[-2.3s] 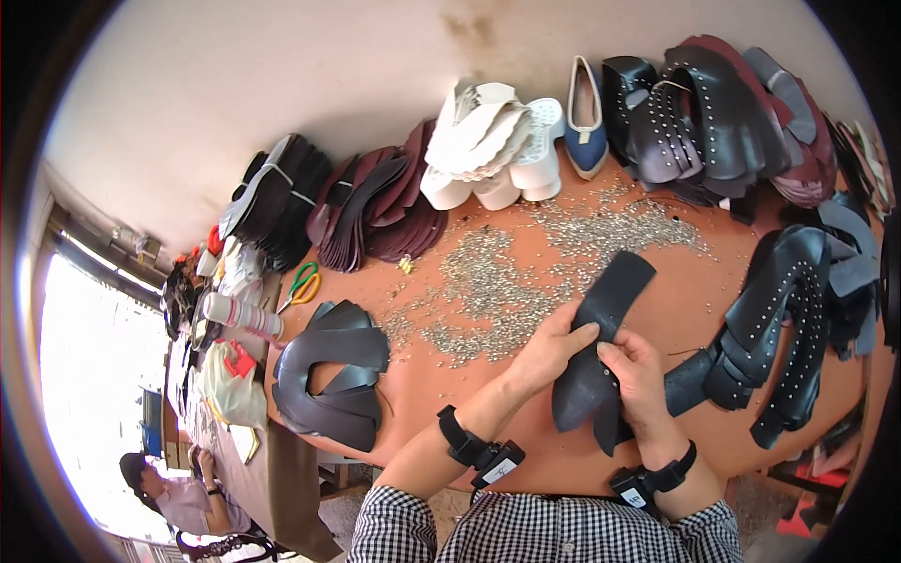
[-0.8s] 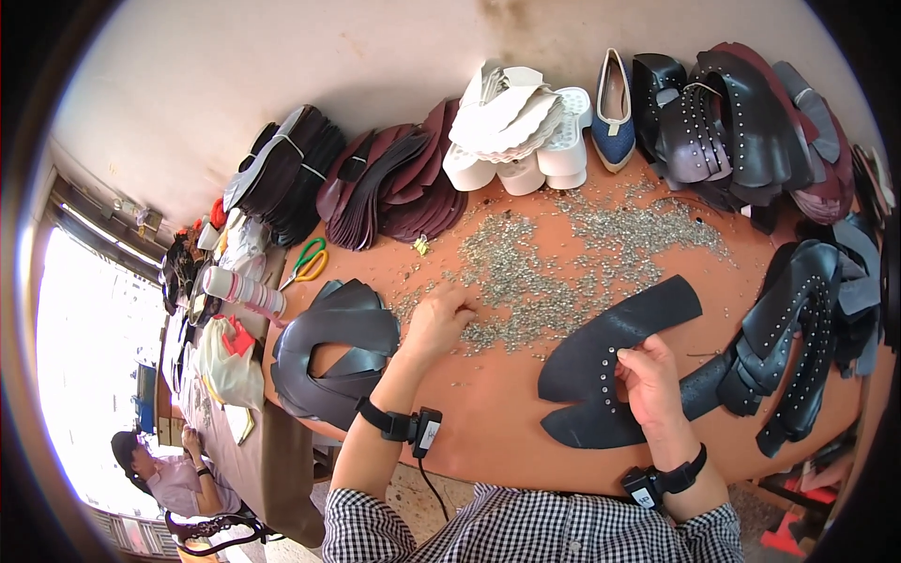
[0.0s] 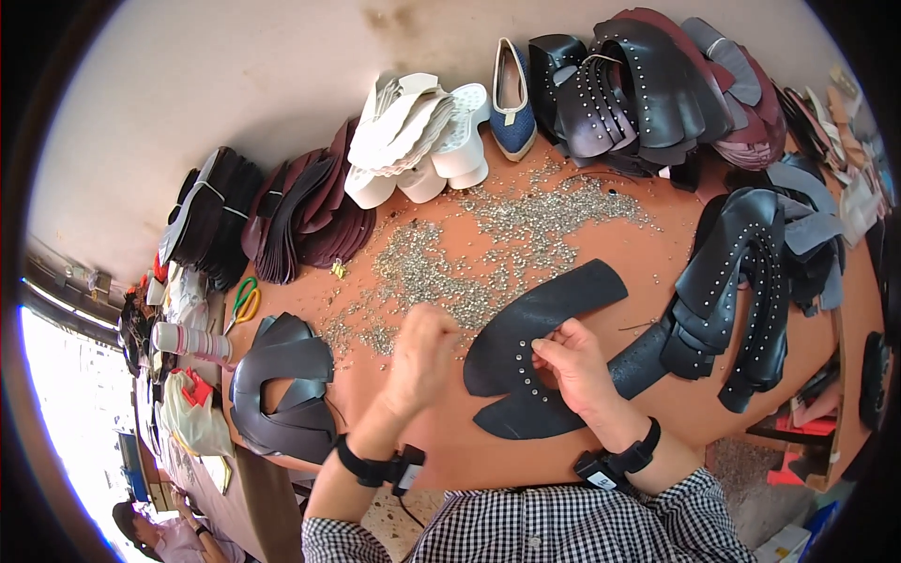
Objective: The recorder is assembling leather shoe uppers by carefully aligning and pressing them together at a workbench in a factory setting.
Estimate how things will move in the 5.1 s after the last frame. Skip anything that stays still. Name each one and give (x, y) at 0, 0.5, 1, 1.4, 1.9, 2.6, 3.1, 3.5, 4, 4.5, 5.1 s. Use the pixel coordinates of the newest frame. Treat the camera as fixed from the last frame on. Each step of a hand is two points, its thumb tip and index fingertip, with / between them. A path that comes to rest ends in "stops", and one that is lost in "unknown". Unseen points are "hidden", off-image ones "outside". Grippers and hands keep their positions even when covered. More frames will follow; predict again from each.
black leather shoe upper: (510, 349) (530, 366) (527, 362) (532, 362) (530, 357) (532, 357) (536, 357) (535, 357) (520, 351) (533, 367) (533, 372)
left hand: (451, 338)/(450, 333) (521, 339)/(521, 334) (526, 330)/(517, 312) (525, 320)/(518, 290) (418, 347)/(417, 338) (411, 353)/(411, 343) (405, 361)/(404, 356) (416, 361)/(415, 355) (417, 373)/(414, 367) (523, 340)/(525, 337) (528, 336)/(528, 331)
right hand: (535, 338)/(543, 341) (533, 345)/(532, 339) (540, 341)/(541, 335) (549, 331)/(546, 318) (561, 328)/(559, 322) (563, 332)/(555, 319) (569, 329)/(560, 314) (569, 327)/(558, 316) (550, 329)/(551, 322) (536, 340)/(538, 332) (534, 347)/(538, 343)

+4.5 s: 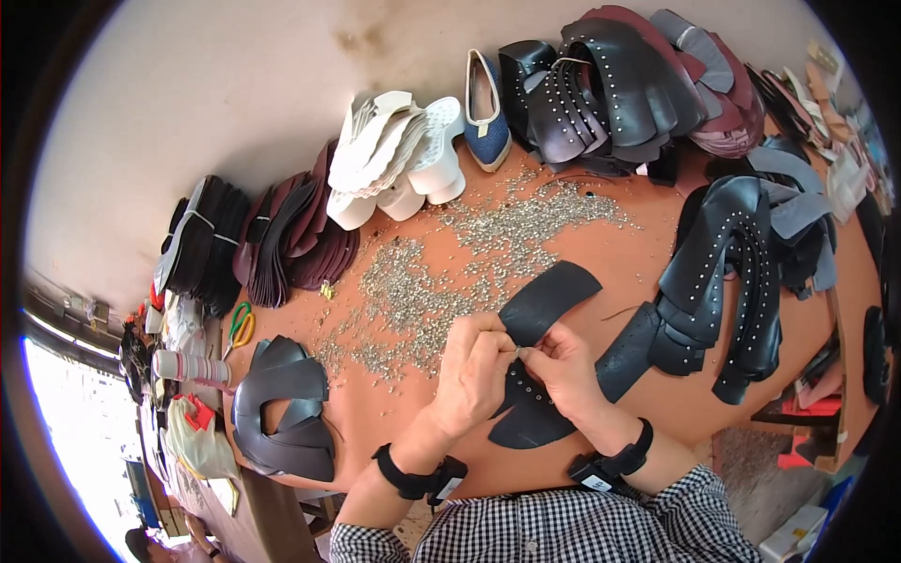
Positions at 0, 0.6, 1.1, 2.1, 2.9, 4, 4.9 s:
black leather shoe upper: (518, 374) (519, 380) (514, 376) (508, 379) (510, 366) (508, 379) (500, 379)
left hand: (505, 349)/(507, 346) (512, 344)/(510, 340) (514, 335)/(508, 333) (515, 347)/(509, 332) (483, 343)/(483, 339) (520, 349)/(514, 339) (521, 340)/(507, 308)

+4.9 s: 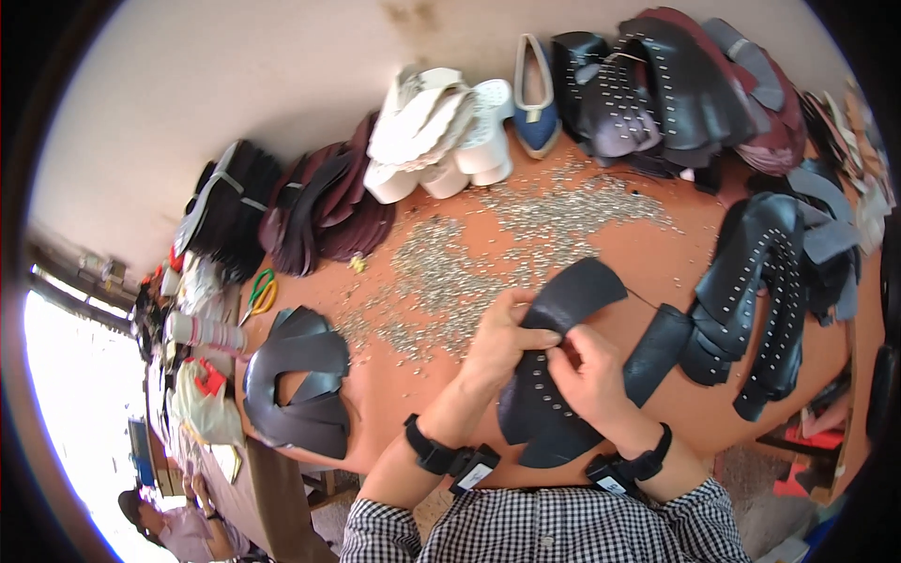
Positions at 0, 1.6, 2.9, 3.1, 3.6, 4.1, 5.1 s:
left hand: (555, 334)/(543, 299) (503, 344)/(499, 343) (546, 320)/(537, 294) (447, 316)/(450, 310) (454, 360)/(452, 357) (435, 359)/(433, 352) (547, 339)/(546, 330)
right hand: (556, 348)/(560, 344) (551, 339)/(556, 336) (566, 336)/(565, 338) (577, 327)/(577, 330) (576, 324)/(579, 326) (568, 331)/(568, 327) (551, 346)/(552, 340)

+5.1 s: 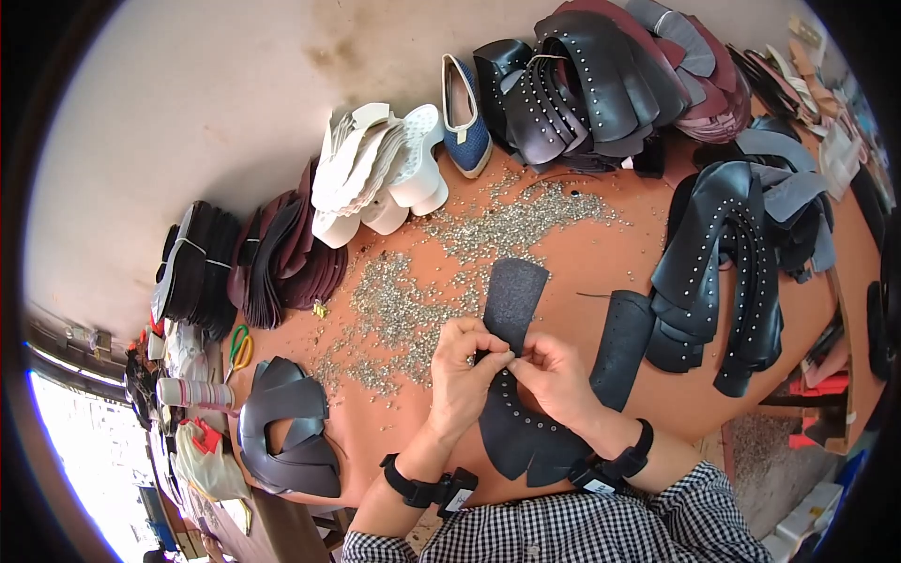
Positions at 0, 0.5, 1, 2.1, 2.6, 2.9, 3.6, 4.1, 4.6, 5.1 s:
left hand: (505, 355)/(501, 348) (502, 356)/(483, 338) (515, 356)/(498, 315) (404, 376)/(402, 372) (397, 369)/(397, 366) (400, 370)/(399, 367) (407, 368)/(400, 367) (402, 368)/(402, 364) (460, 365)/(457, 362) (507, 351)/(501, 345)
right hand: (510, 362)/(510, 356) (511, 371)/(512, 360) (519, 362)/(523, 360) (540, 336)/(540, 342) (538, 340)/(543, 349) (534, 339)/(554, 350) (533, 340)/(548, 349) (523, 345)/(525, 348) (519, 350)/(518, 343) (514, 359)/(510, 347)

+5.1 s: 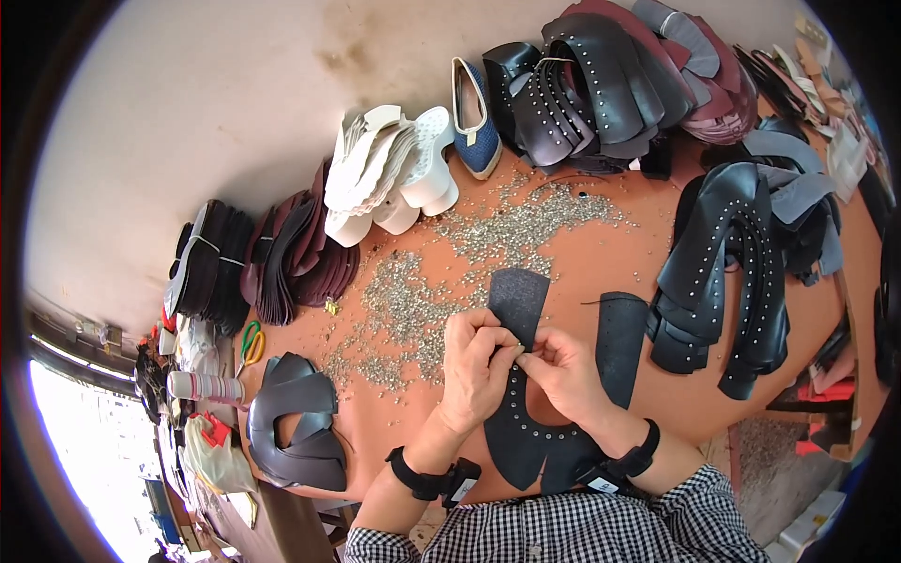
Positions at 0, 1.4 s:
left hand: (513, 349)/(507, 343) (511, 347)/(488, 314)
right hand: (520, 357)/(516, 345) (517, 363)/(522, 362)

